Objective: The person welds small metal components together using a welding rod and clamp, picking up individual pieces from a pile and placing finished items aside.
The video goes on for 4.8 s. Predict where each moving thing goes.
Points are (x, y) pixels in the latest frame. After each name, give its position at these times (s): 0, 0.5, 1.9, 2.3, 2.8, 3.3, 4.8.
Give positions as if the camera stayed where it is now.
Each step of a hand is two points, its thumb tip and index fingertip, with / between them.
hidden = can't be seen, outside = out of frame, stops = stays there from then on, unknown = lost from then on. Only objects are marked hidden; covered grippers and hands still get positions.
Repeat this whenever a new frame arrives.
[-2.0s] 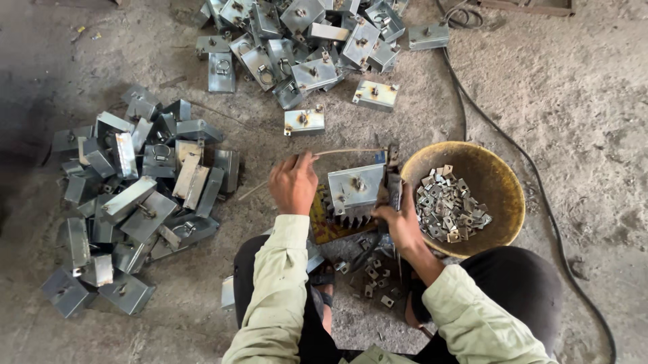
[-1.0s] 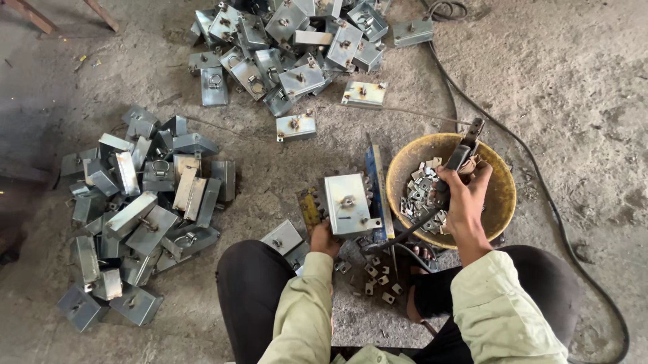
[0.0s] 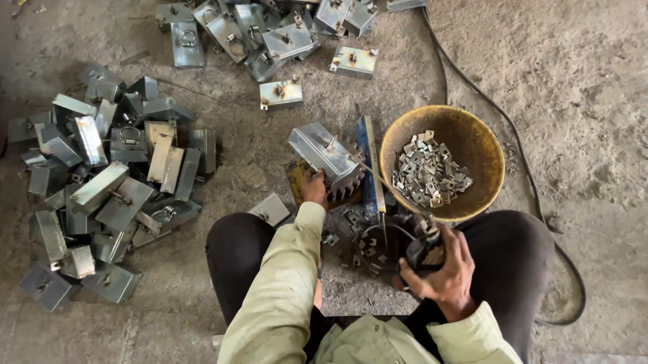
black welding electrode holder: (423, 246) (419, 246) (425, 247) (426, 247) (424, 250) (426, 261) (481, 129)
thin welding rod: (390, 189) (385, 191) (390, 194) (390, 192) (387, 193) hidden (469, 82)
right hand: (407, 258)/(439, 220) (405, 261)/(432, 221) (413, 263)/(441, 222) (414, 263)/(441, 222) (413, 265)/(438, 222) (413, 275)/(438, 235) (463, 134)/(486, 124)

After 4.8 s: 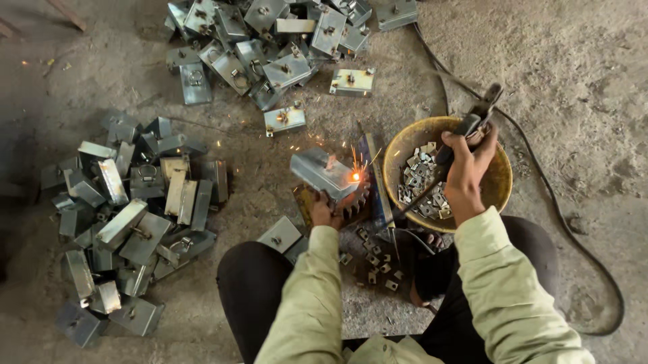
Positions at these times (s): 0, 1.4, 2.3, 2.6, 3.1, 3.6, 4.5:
black welding electrode holder: (470, 124) (517, 107) (408, 189) (425, 210) (425, 240) (417, 225) (412, 253)
thin welding rod: (451, 79) (475, 39) hidden hidden hidden (381, 169) (362, 202)
galvanized metal box: (325, 173) (340, 166) stops
small metal tab with hole: hidden (404, 171) (346, 189) (328, 195) (313, 189) (313, 186) (325, 188)
left hand: (324, 190)/(318, 182) (414, 174)/(409, 170) (318, 193)/(303, 189) (327, 195)/(323, 196) (316, 194)/(311, 192) (313, 186)/(305, 185) (323, 193)/(323, 195)
right hand: (452, 132)/(475, 119) (499, 117)/(516, 108) (396, 215)/(416, 177) (403, 228)/(432, 196) (406, 257)/(436, 223) (399, 236)/(430, 201) (397, 266)/(420, 228)

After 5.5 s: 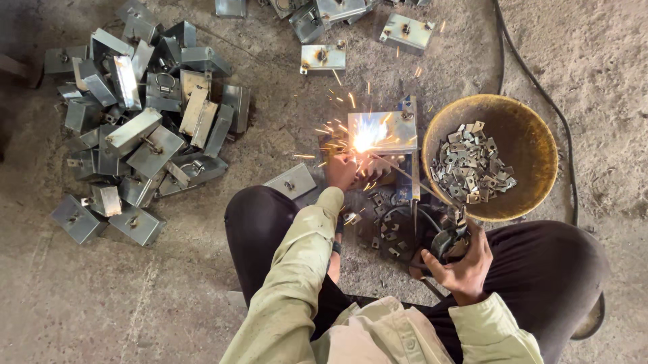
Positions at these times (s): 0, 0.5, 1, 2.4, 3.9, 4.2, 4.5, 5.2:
black welding electrode holder: (450, 239) (450, 232) (467, 227) (497, 213) (450, 240) (450, 237) (441, 239) (453, 231)
thin welding rod: (410, 178) (409, 169) hidden (473, 140) (421, 177) (423, 174) (416, 178) hidden
galvanized metal box: (383, 132) (383, 132) (383, 132) (376, 144) (354, 127) stops
small metal tab with hole: (354, 153) (353, 149) (352, 146) (385, 178) hidden hidden hidden hidden
left hand: (351, 159)/(352, 157) (356, 161)/(348, 155) (350, 155)/(348, 158) (352, 161)/(351, 150) (349, 156)/(343, 148) (349, 155)/(335, 141) (351, 156)/(338, 140) (349, 157)/(341, 145)
right hand: (425, 250)/(462, 217) (428, 244)/(466, 206) (437, 239)/(476, 213) (462, 219)/(516, 205) (430, 246)/(468, 216) (430, 245)/(468, 214) (427, 249)/(455, 218) (435, 243)/(473, 210)

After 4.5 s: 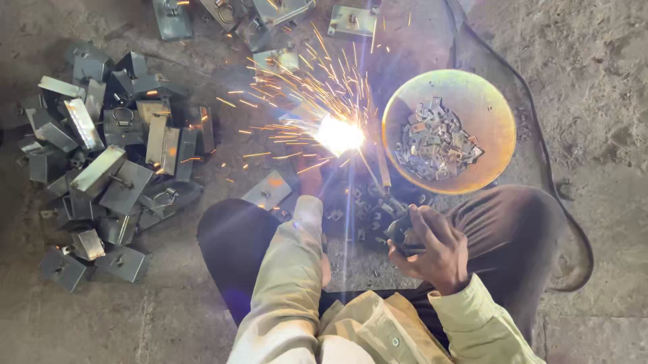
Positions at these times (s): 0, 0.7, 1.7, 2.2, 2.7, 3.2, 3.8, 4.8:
black welding electrode holder: (406, 229) (416, 218) (419, 216) (487, 194) (506, 193) (500, 229) (465, 196) (475, 181)
thin welding rod: (372, 173) hidden hidden (448, 114) (466, 128) (454, 134) (418, 116) (430, 125)
galvanized metal box: (319, 124) (319, 129) (321, 133) (310, 131) outside hidden hidden hidden
galvanized metal box: hidden hidden hidden hidden hidden hidden (248, 320) (190, 210)
left hand: (322, 158)/(306, 144) (319, 159)/(309, 149) (318, 159)/(308, 147) (317, 153)/(317, 147) outside (238, 231)/(218, 221) (267, 292)/(256, 286) (203, 208)/(199, 206)
right hand: (397, 240)/(413, 206) (402, 232)/(429, 194) (405, 228)/(429, 202) (463, 198)/(515, 182) (481, 210)/(527, 190) (496, 223)/(509, 212) (467, 193)/(468, 187) (457, 192)/(497, 170)

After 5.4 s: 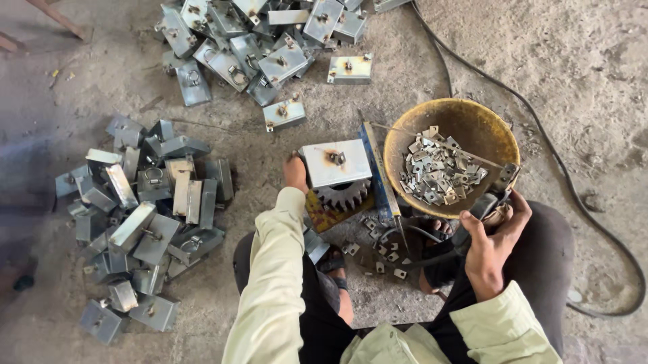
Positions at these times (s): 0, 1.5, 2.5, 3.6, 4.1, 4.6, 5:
black welding electrode holder: (486, 205) (504, 188) (422, 202) (415, 222) (403, 235) stops
thin welding rod: (440, 145) (467, 128) (377, 163) hidden (353, 190) (354, 192) (353, 195)
small metal tab with hole: hidden (402, 158) (289, 193) (318, 187) (309, 186) stops
left hand: (294, 150)/(303, 150) (384, 168)/(378, 166) (304, 182)/(297, 181) (329, 178)/(324, 177) (322, 182)/(320, 184) stops
right hand: (466, 216)/(510, 190) (479, 198)/(529, 173) (406, 215)/(442, 183) (400, 243)/(436, 206) (390, 252)/(427, 220) (388, 253)/(416, 215) (384, 253)/(403, 232)

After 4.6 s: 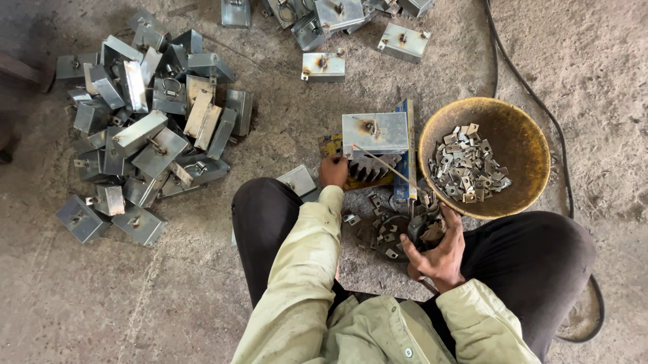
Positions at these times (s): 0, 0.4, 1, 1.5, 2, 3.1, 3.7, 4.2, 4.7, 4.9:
black welding electrode holder: (425, 222) (425, 224) (432, 215) (425, 218) (483, 212) (498, 210) (496, 206) (446, 216) (433, 223) (433, 223)
thin welding rod: (390, 169) (390, 170) (399, 163) (390, 164) (461, 141) (473, 147) (469, 146) (419, 159) (412, 171) (410, 170)
galvanized metal box: (375, 132) (375, 132) (375, 132) (375, 132) (375, 132) (375, 132) (385, 132) (347, 135) stops
small metal tab with hole: (347, 151) (349, 151) (345, 153) (343, 152) (356, 151) (380, 187) (407, 166) (388, 138) hidden hidden
left hand: (345, 155)/(342, 157) (345, 155)/(342, 157) (344, 157)/(346, 159) (343, 155)/(344, 158) (346, 155)/(340, 155) (333, 130)/(331, 142) (360, 162)/(360, 152) (348, 164)/(348, 156) (355, 154)/(353, 147) (356, 151)/(354, 144)
right hand: (405, 237)/(448, 206) (402, 235)/(434, 218) (410, 226)/(451, 195) (405, 228)/(442, 196) (450, 220)/(506, 202) (474, 215)/(519, 202) (466, 214)/(515, 201) (427, 228)/(472, 199) (417, 234)/(447, 201) (416, 232)/(450, 197)

